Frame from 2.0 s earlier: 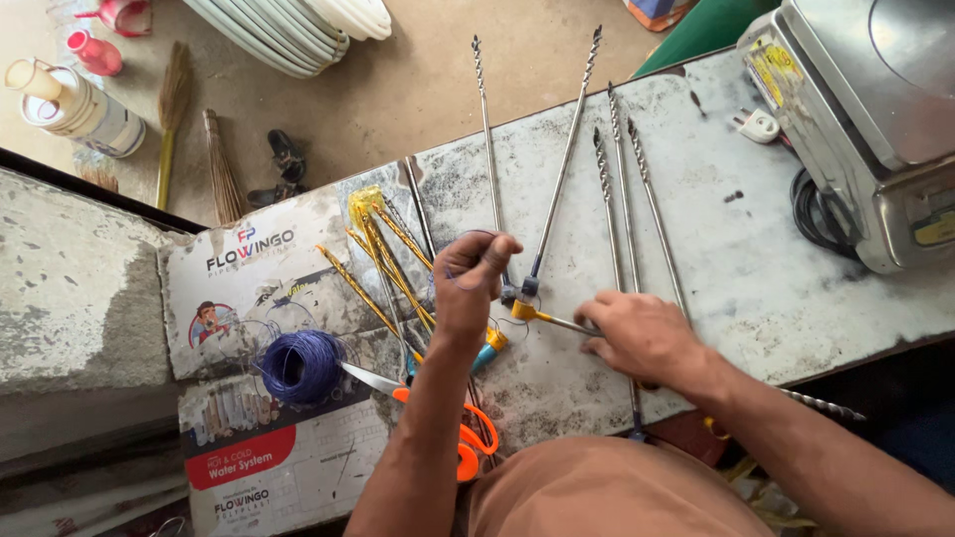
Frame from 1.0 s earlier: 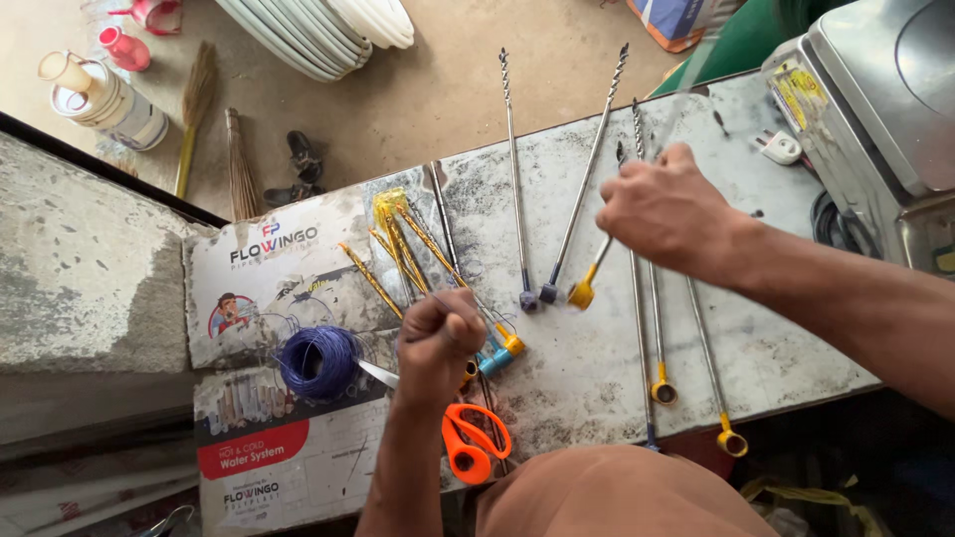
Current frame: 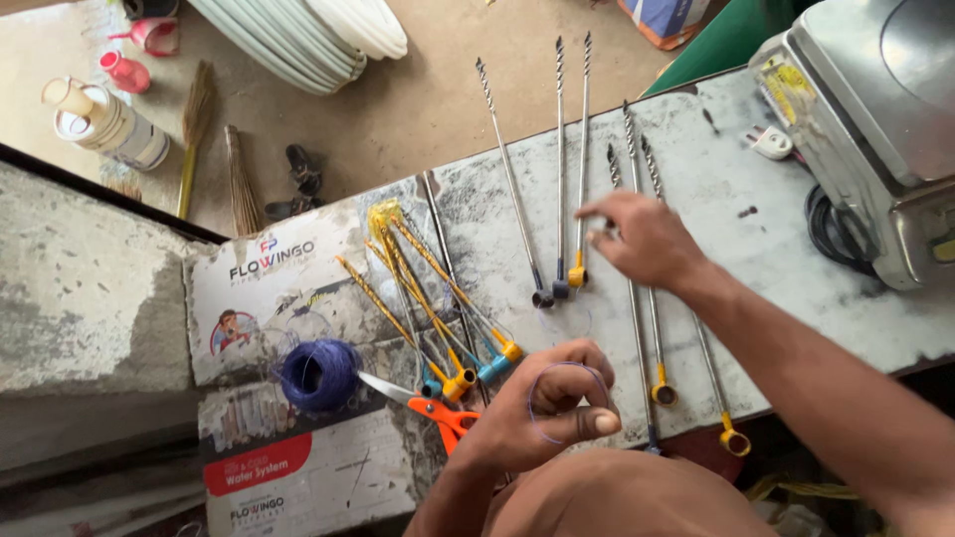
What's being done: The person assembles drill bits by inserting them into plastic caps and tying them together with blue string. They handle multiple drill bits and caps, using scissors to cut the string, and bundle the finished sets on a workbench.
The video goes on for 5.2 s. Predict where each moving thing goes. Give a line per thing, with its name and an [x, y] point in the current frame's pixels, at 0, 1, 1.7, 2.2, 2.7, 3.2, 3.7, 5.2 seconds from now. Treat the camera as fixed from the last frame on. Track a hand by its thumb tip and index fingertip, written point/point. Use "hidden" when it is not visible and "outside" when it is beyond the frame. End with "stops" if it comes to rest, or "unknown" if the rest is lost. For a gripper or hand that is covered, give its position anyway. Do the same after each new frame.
silver auger drill bit with yellow cap: [651, 291] [631, 248] [674, 131] [668, 132] [660, 126] [642, 135] [623, 163] hidden
left hand: [616, 424]/[606, 424] [598, 290]/[596, 303] [602, 258]/[597, 261] [596, 266]/[596, 280] [607, 274]/[604, 294] [613, 275]/[605, 252] [615, 266]/[612, 257] [509, 267]/[513, 270]
right hand: [580, 230]/[564, 206] [622, 335]/[633, 318] [648, 205]/[633, 206] [640, 194]/[627, 200] [626, 177]/[613, 185] [601, 190]/[590, 195] [583, 198]/[573, 210] unknown

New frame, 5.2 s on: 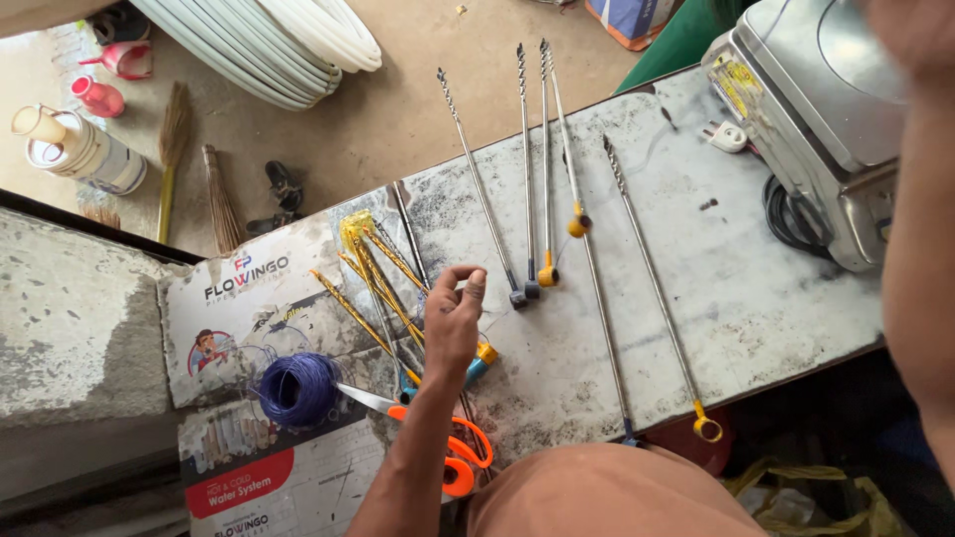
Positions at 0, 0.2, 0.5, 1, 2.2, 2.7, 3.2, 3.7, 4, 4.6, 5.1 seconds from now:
silver auger drill bit with yellow cap: hidden [548, 140] [549, 148] [567, 138] stops
silver auger drill bit with dark blue cap: [598, 294] [598, 294] [598, 294] [598, 294] [682, 162] [629, 156] [604, 173] [594, 181] [586, 186] [578, 193] [575, 200]
left hand: [483, 270]/[488, 273] [514, 286]/[489, 262] [522, 281]/[526, 257] [543, 274]/[553, 274] [570, 269]/[573, 266] [574, 269]/[574, 267] [573, 269]/[568, 247] [559, 268]/[541, 233] [560, 274]/[541, 250] [520, 271]/[526, 270] [508, 283]/[516, 278]

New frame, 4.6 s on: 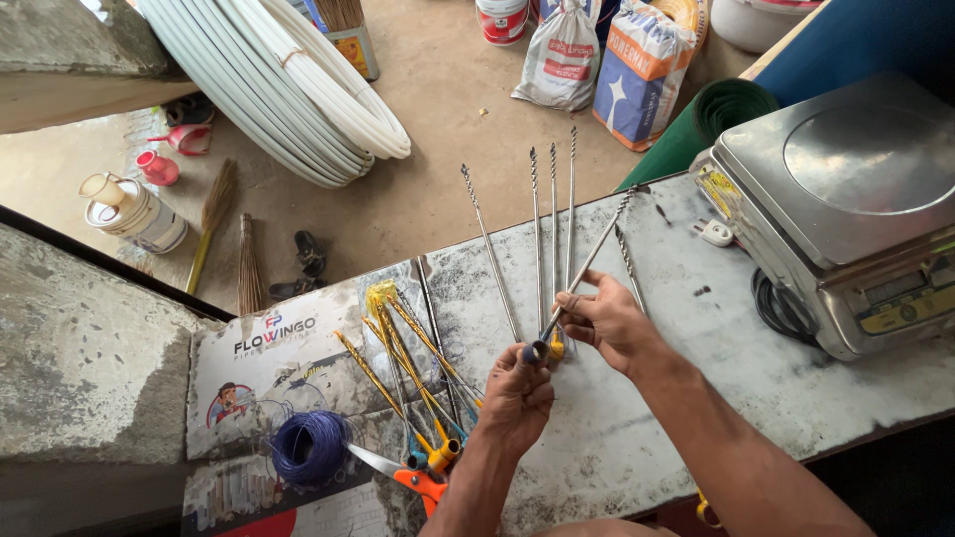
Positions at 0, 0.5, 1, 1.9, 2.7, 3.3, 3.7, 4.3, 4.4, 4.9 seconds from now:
silver auger drill bit with dark blue cap: [582, 272] [580, 278] [588, 272] [568, 261] [570, 230] stops
silver auger drill bit with yellow cap: [630, 265] [630, 265] [630, 265] [630, 265] [630, 265] [660, 372] [622, 377] [692, 199] [695, 194] [646, 183]
left hand: [528, 340]/[533, 340] [516, 352]/[523, 348] [539, 369]/[516, 349] [495, 348]/[507, 331] [540, 366]/[549, 336] [541, 348]/[539, 363] [550, 344]/[542, 358] [526, 299]/[528, 317] [528, 297]/[531, 314] [527, 302]/[548, 319]
right hand: [557, 287]/[570, 270] [548, 291]/[577, 275] [553, 333]/[551, 317] [622, 202]/[618, 193] [542, 370]/[536, 369] [654, 436]/[685, 404] [631, 426]/[621, 413] [627, 278]/[630, 262] [622, 272]/[627, 255] [596, 240]/[599, 229]

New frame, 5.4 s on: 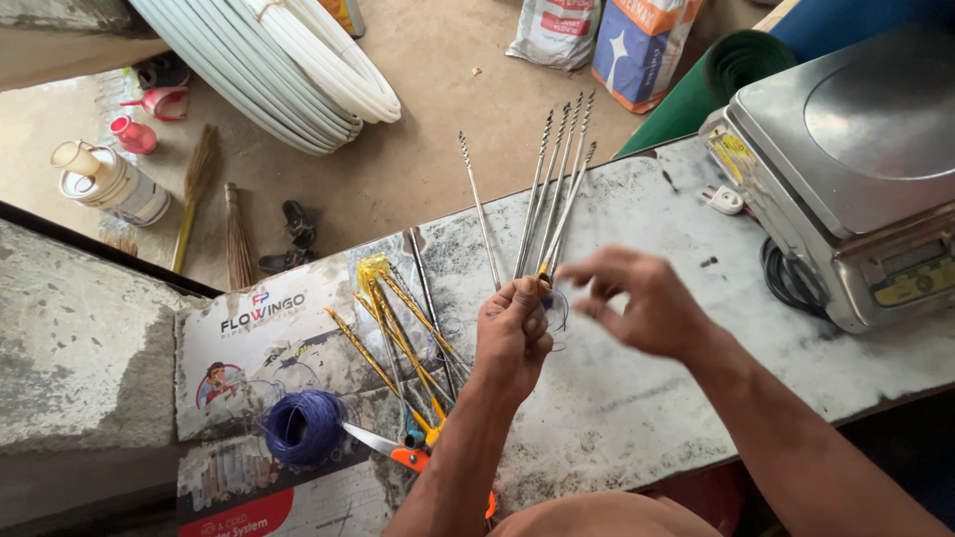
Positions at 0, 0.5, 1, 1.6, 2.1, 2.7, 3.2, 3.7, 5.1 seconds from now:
silver auger drill bit with dark grey cap: [482, 221] [482, 221] [482, 221] [482, 221] [513, 254] [501, 243] [501, 244] [499, 241] [506, 251]
silver auger drill bit with dark grey cap: [533, 201] [533, 201] [533, 201] [533, 201] [541, 238] [531, 227] stops
silver auger drill bit with yellow cap: [546, 194] [546, 194] [546, 194] [546, 194] [551, 234] [545, 221] stops
silver auger drill bit with yellow cap: [558, 186] [558, 186] [558, 186] [558, 186] [562, 224] stops
silver auger drill bit with dark blue cap: [575, 179] [575, 179] [575, 179] [575, 179] [577, 216] stops
silver auger drill bit with yellow cap: [567, 213] [565, 226] [571, 211] [579, 180] [588, 209] stops
left hand: [529, 278]/[545, 292] [525, 298]/[539, 287] [481, 290]/[520, 262] [549, 284]/[575, 244] [626, 386]/[638, 386] [580, 313]/[592, 333] [602, 316]/[609, 332] [579, 307]/[584, 331] [577, 300]/[580, 292]
right hand: [574, 302]/[565, 274] [632, 251]/[621, 251] [633, 234]/[625, 249] [565, 382]/[564, 388] [638, 343]/[637, 363] [660, 288]/[654, 283] [620, 376]/[618, 350] [650, 314]/[642, 330] [632, 344]/[620, 342]

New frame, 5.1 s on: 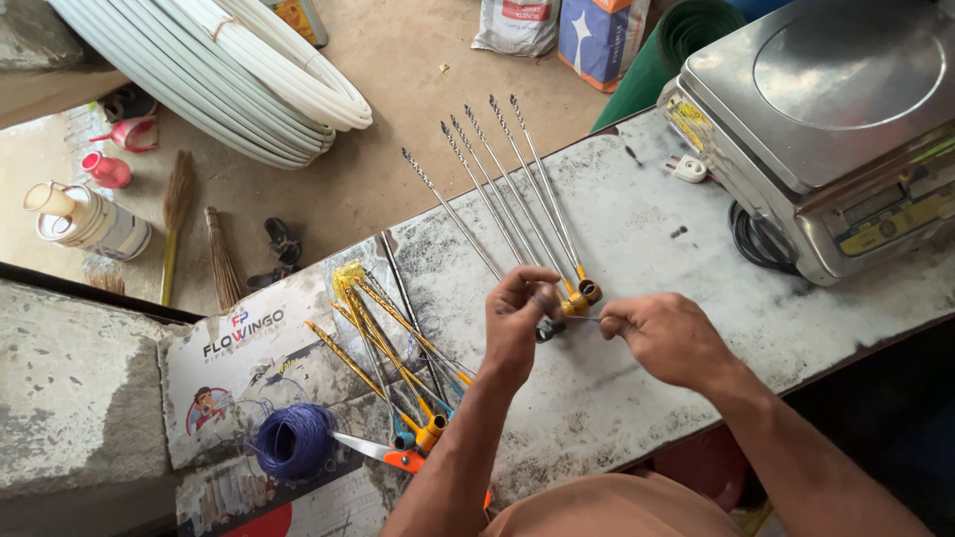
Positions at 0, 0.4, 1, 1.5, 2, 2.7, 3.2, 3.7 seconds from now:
silver auger drill bit with dark grey cap: [475, 243] [472, 239] [470, 236] [471, 239] [467, 236] [466, 234] [465, 238] [452, 230]
left hand: [554, 284]/[557, 276] [565, 319]/[566, 323] [558, 306]/[573, 277] [578, 334]/[570, 331] [558, 333]/[555, 338] [547, 320]/[543, 338] [536, 333]/[543, 352] [547, 314]/[560, 282]
right hand: [614, 322]/[602, 321] [606, 307]/[592, 307] [607, 298]/[600, 299] [591, 326]/[592, 314] [587, 336]/[542, 309] [552, 315]/[527, 325] [532, 309]/[519, 313] [552, 352]/[547, 342]

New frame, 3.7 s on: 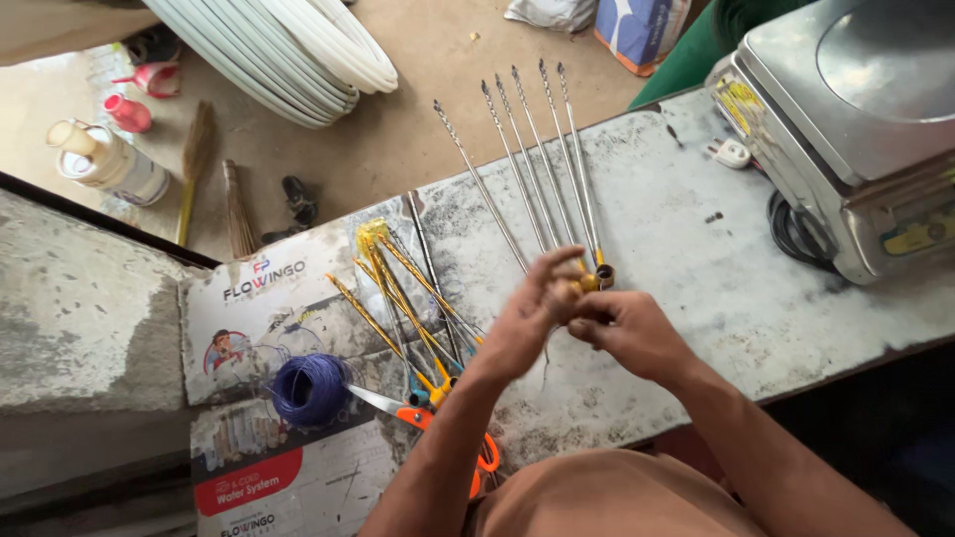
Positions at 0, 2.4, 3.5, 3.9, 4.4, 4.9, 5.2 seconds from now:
silver auger drill bit with dark grey cap: [483, 194] outside outside [221, 458] [305, 283] [374, 140] [544, 193]
silver auger drill bit with dark grey cap: [516, 179] outside outside [276, 394] [352, 255] [416, 139] [577, 198]
silver auger drill bit with yellow cap: [531, 173] outside outside [285, 346] [361, 207] [426, 88] [596, 143]
silver auger drill bit with yellow cap: [548, 169] outside outside [276, 319] [357, 179] [425, 60] [565, 123]
silver auger drill bit with dark blue cap: [570, 167] outside outside [324, 330] [397, 193] [460, 73] [580, 134]
silver auger drill bit with yellow cap: [583, 172] outside outside [332, 353] [399, 212] [458, 90] [600, 115]
bundle of gold drill bits with yellow and teal caps: [407, 313] [423, 327] [455, 449] [468, 263] [602, 159] [622, 74] [696, 108]
right hand: [569, 328]/[564, 318] [414, 346]/[415, 331] outside [399, 2]/outside outside outside outside

